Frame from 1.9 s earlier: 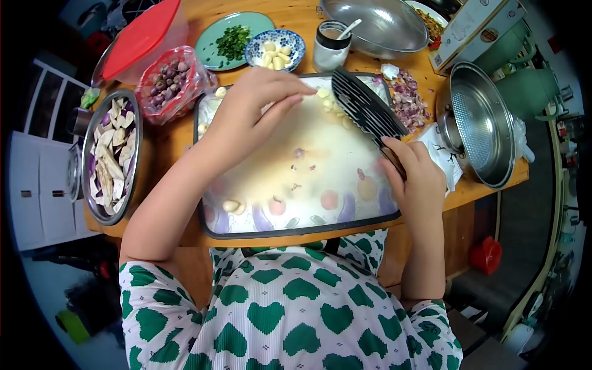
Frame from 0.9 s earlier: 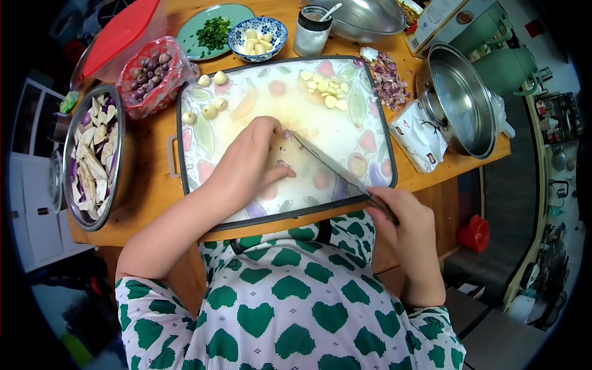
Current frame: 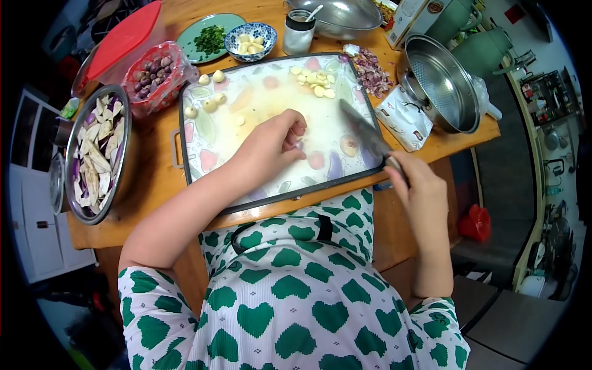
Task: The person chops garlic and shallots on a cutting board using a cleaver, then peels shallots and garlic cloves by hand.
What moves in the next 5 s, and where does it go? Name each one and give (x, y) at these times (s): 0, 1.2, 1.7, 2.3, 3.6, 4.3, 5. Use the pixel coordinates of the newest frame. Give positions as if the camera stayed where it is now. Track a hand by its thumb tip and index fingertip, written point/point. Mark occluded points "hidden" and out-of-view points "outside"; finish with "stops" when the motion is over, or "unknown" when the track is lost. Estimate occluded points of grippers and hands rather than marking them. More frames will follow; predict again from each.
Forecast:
black ridged cleaver: (366, 132) (326, 124) (311, 143) (298, 142) stops
peeled garlic clove: (222, 179) (222, 179) (222, 179) (215, 157) (231, 94) (253, 74) (253, 74)
left hand: (301, 158)/(299, 132) (257, 145)/(265, 133) (208, 136)/(204, 121) (179, 134)/(180, 123) (199, 114)/(195, 90) (216, 90)/(252, 88) (223, 116)/(229, 109)
right hand: (389, 170)/(396, 155) (365, 159)/(362, 141) (347, 147)/(340, 132) (215, 153)/(207, 145) (214, 100)/(208, 77) (247, 102)/(239, 79) (336, 57)/(313, 22)

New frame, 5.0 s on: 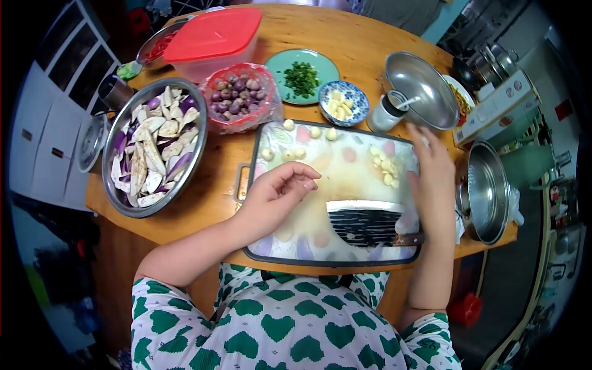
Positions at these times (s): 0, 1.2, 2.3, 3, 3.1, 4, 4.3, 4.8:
handful of purple shallots: hidden hidden (246, 155) (254, 155) (253, 158) (260, 164) (265, 186) hidden
left hand: (310, 186)/(316, 180) (258, 147)/(271, 149) (237, 128)/(249, 134) (245, 133)/(261, 133) (247, 133)/(256, 139) (251, 132)/(273, 138) (270, 148)/(282, 162) (294, 207)/(285, 200)
right hand: (419, 164)/(416, 127) (233, 103)/(220, 91) (234, 113)/(220, 109) (248, 111)/(235, 104) (251, 95)/(238, 91) (265, 140)/(251, 136) (279, 191)/(261, 175) (368, 167)/(365, 160)

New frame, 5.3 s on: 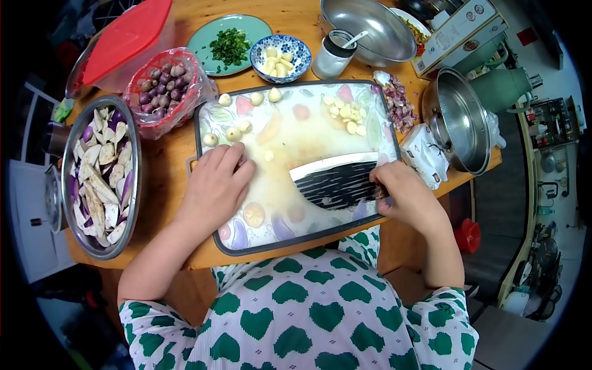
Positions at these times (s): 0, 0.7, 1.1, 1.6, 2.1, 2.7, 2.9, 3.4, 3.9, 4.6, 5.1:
black ridged cleaver: (339, 181) (386, 126) (340, 195) (329, 187) (411, 166) (403, 154) (404, 163) (416, 162) (420, 153) (394, 113) (388, 117)
left hand: (246, 179)/(246, 169) (272, 173)/(277, 160) (266, 153)/(262, 146) (280, 159)/(277, 152) (289, 163)/(292, 156) (348, 156)/(350, 145) (379, 165)/(374, 153) (403, 173)/(406, 154) (392, 182)/(384, 178) (267, 140)/(276, 120) (223, 121)/(227, 111)
right hand: (383, 200)/(378, 179) (399, 174)/(399, 151) (380, 209)/(377, 198) (370, 206)/(373, 199) (433, 192)/(437, 189) (425, 189)/(430, 182) (424, 196)/(425, 188) (429, 195)/(430, 190) (432, 191)/(433, 183) (403, 158)/(401, 142) (397, 156)/(397, 142)

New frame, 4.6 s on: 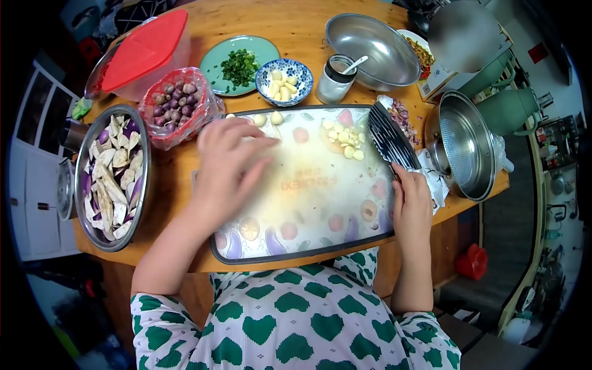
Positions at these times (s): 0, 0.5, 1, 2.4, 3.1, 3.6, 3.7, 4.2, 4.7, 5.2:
black ridged cleaver: (391, 139) (382, 141) (347, 138) stops
peeled garlic clove: hidden hidden hidden (230, 154) (232, 155) (235, 155) (234, 154) (231, 161) (256, 103) hidden
peeled garlic clove: (247, 145) (247, 145) (247, 145) (249, 149) (256, 151) (262, 152) (262, 155) (270, 172) hidden hidden
left hand: (263, 162)/(271, 144) (224, 142)/(228, 132) (223, 151)/(218, 139) (212, 157)/(210, 143) (210, 156)/(203, 147) (236, 173)/(230, 142) (234, 172)/(229, 145) (236, 176)/(223, 154) (216, 156)/(204, 122) (208, 165)/(194, 157)
right hand: (398, 184)/(396, 167) (392, 182)/(392, 167) (270, 122)/(274, 113) (246, 158)/(236, 145) (255, 138)/(246, 125) (248, 154)/(244, 132) (249, 144)/(245, 134) (251, 146)/(243, 148) (254, 113)/(256, 98) (232, 146)/(225, 138)

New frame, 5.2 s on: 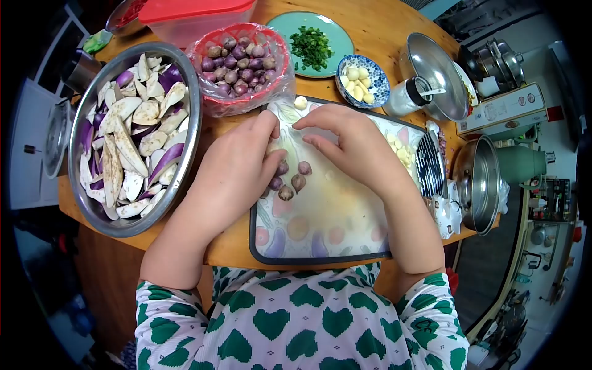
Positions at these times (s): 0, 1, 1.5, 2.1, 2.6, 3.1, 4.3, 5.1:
black ridged cleaver: (430, 168) (430, 168) (430, 168) (430, 168) (430, 168) (430, 168) (437, 174) (360, 183)
peeled garlic clove: (301, 103) (342, 115) (346, 118) hidden hidden hidden hidden hidden
peeled garlic clove: hidden (285, 131) (317, 142) hidden hidden hidden hidden hidden
left hand: (281, 152)/(268, 139) (290, 147)/(286, 98) (310, 157)/(301, 104) (311, 147)/(308, 121) (303, 139)/(300, 130) (297, 133)/(294, 124) (323, 174)/(328, 165) (309, 174)/(309, 156)
right hand: (314, 138)/(305, 126) (350, 116)/(337, 106) (356, 115)/(340, 103) (380, 65)/(374, 74) (337, 183)/(344, 176) (375, 120)/(377, 111) (431, 216)/(438, 196) (376, 235)/(372, 213)

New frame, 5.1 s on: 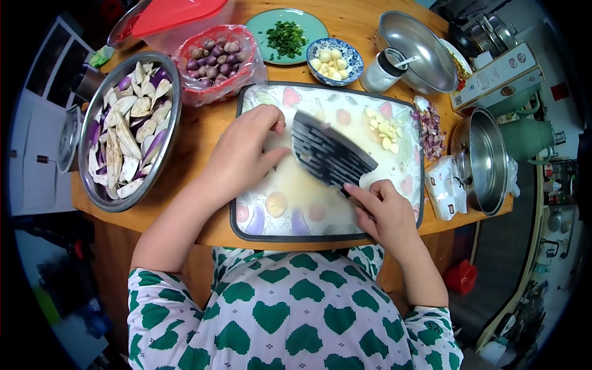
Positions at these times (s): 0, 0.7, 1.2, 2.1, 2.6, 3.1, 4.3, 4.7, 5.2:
black ridged cleaver: (331, 154) (333, 147) (328, 151) (360, 133) (370, 91) (354, 126) (355, 164) (363, 178) (417, 161)
purple shallot: hidden hidden hidden hidden hidden (284, 150) (293, 120) stops
left hand: (280, 148)/(274, 129) (247, 126)/(240, 122) (260, 143)/(251, 133) (312, 178)/(311, 171) (285, 168)/(283, 161) (289, 162)/(285, 141) (313, 178)/(313, 154) (290, 164)/(280, 154) (364, 202)/(371, 185)
right hand: (359, 211)/(350, 186) (368, 204)/(362, 179) (365, 201)/(357, 176) (382, 190)/(379, 161) (381, 181)/(385, 147) (378, 177)/(372, 149) (379, 216)/(374, 194) (388, 221)/(382, 204) (422, 212)/(423, 186)

